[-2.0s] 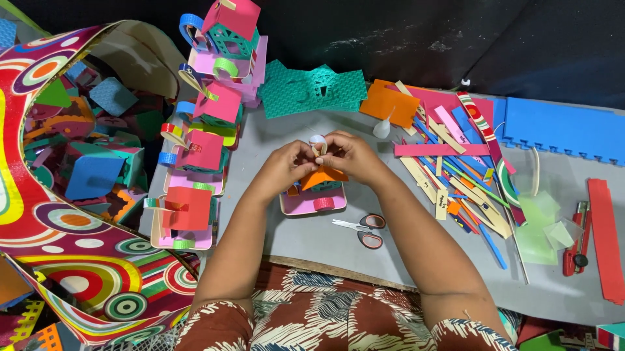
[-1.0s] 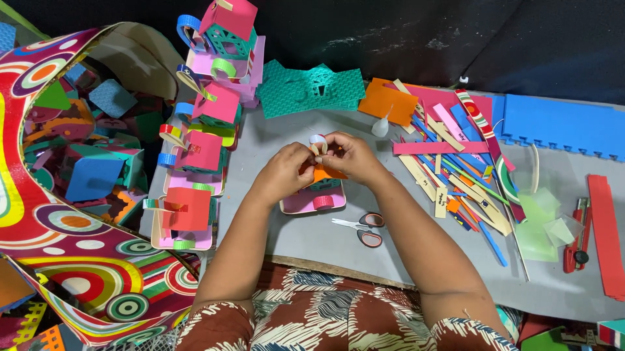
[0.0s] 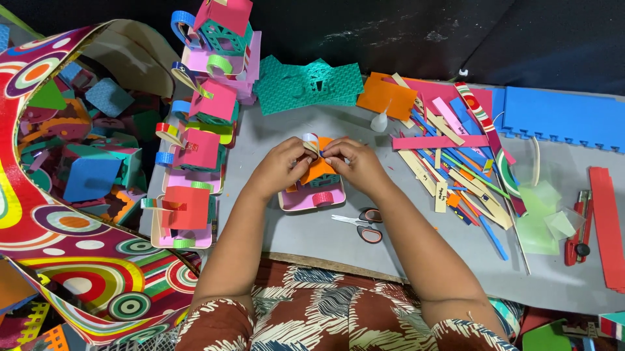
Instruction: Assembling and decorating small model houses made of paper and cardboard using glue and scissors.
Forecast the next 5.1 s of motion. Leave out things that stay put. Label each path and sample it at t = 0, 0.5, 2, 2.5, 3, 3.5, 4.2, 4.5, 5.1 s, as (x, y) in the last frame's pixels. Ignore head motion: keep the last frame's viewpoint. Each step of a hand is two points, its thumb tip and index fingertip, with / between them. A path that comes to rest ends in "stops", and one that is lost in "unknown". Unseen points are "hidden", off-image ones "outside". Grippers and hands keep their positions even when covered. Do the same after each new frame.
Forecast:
looped cream strip with patterned side: (311, 145) (315, 142) (310, 149) (308, 149) (308, 151) (309, 153) (300, 152) (273, 156) (333, 220)
left hand: (308, 160)/(309, 159) (310, 158)/(313, 157) (308, 159)/(311, 152) (308, 161)/(315, 149) (307, 164)/(316, 154) (306, 162)/(319, 152) (305, 166)/(313, 157) (295, 171)/(293, 159) (349, 237)/(349, 215)
right hand: (327, 160)/(325, 155) (331, 159)/(326, 156) (330, 163)/(325, 159) (327, 163)/(322, 159) (324, 166)/(323, 161) (321, 165)/(323, 163) (331, 164)/(328, 163) (337, 176)/(335, 171) (355, 227)/(360, 217)

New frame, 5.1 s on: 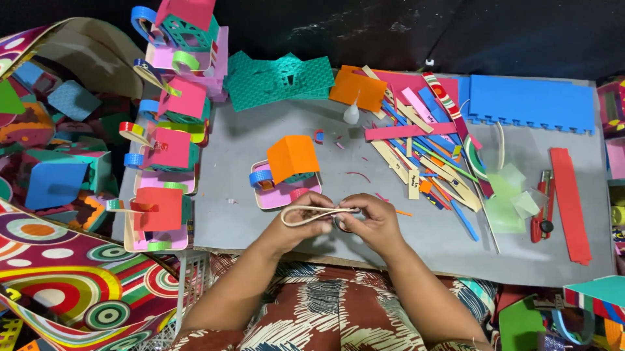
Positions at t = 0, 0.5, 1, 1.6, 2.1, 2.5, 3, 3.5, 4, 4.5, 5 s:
looped cream strip with patterned side: (314, 214) (333, 219) (336, 221) (333, 226) (334, 219) (337, 216) (342, 217) (338, 210) (338, 215) (344, 218) (344, 220)
left hand: (331, 230)/(330, 207) (332, 227)/(330, 219) (339, 223)/(335, 220) (333, 224)/(331, 226) (337, 229)/(335, 217) (341, 220)/(336, 215) (344, 223)/(342, 217) (337, 218)/(338, 215) (339, 218)/(340, 216) stops
right hand: (337, 218)/(341, 208) (342, 218)/(351, 213) (345, 216)/(349, 213) (345, 224)/(347, 221) (349, 219)/(350, 213) (352, 216)/(354, 208) (355, 214)/(356, 209) (357, 212)/(355, 204) (351, 223)/(351, 215) (347, 225)/(350, 216) (345, 227)/(350, 214)

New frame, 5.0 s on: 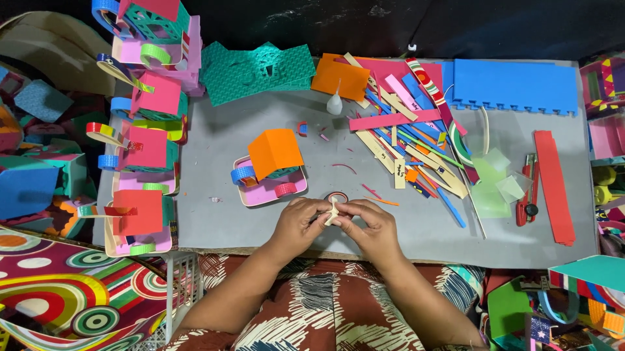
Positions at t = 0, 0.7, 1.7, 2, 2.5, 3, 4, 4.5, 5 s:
small white glue bottle: (334, 104) (344, 106) (404, 213) (365, 212) (351, 213) (399, 220) (379, 212) stops
left hand: (329, 213)/(332, 207) (323, 204)/(322, 204) (326, 207)/(328, 205) (329, 212)/(328, 207) (324, 214)/(325, 215) (323, 211)/(321, 215) (330, 214)/(329, 219) stops
right hand: (333, 221)/(337, 207) (341, 121)/(355, 98) (412, 222)/(408, 207) (378, 219)/(370, 207) (364, 218)/(355, 209) (409, 225)/(409, 212) (379, 215)/(384, 210) stops

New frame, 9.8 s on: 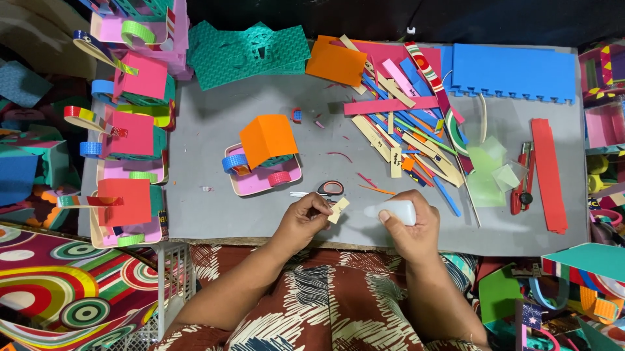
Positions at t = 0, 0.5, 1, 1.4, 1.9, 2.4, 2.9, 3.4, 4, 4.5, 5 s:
small white glue bottle: (394, 212) (398, 209) (400, 212) (394, 213) (398, 218) (396, 216) (397, 218) (398, 215) (402, 215) (432, 194) (389, 204)
right hand: (384, 214)/(388, 209) (388, 209)/(393, 205) (389, 212)/(393, 208) (384, 214)/(388, 209) (385, 221)/(387, 216) (384, 218)/(387, 213) (384, 220)/(387, 216) (385, 215)/(388, 211) (391, 216)/(393, 210) (441, 192)/(436, 192) (383, 204)/(384, 195)

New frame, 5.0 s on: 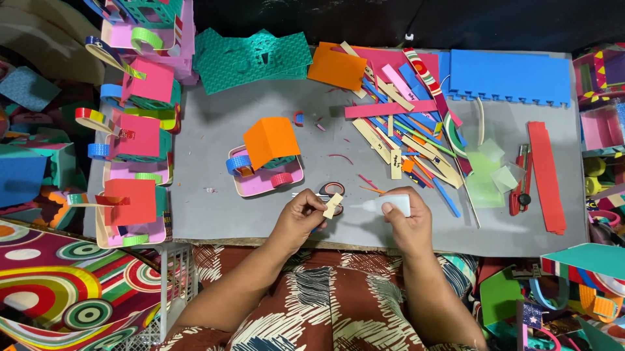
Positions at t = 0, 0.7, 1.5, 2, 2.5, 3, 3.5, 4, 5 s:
looped cream strip with patterned side: (331, 206) (332, 208) (289, 206) (268, 190) (239, 188) (261, 184) (286, 187) (290, 189) (290, 194)
model house with orange roof: (269, 156) (269, 156) (269, 156) (269, 156) (273, 158) (321, 206) (322, 219) stops
small white glue bottle: (390, 205) (413, 186) (365, 136) (359, 139) stops
left hand: (325, 213)/(322, 210) (325, 215)/(323, 212) (286, 209)/(285, 213) (266, 195)/(259, 198) (238, 191)/(228, 195) (260, 184)/(261, 194) (280, 187)/(281, 198) (282, 189)/(285, 200) (283, 192)/(284, 193)
right hand: (384, 206)/(385, 197) (413, 188)/(420, 182) (358, 148)/(371, 125) (329, 182)/(333, 173) (300, 169)/(295, 123) (343, 195)/(334, 169) (340, 201)/(333, 182) (338, 199)/(331, 180) (335, 204)/(326, 184)

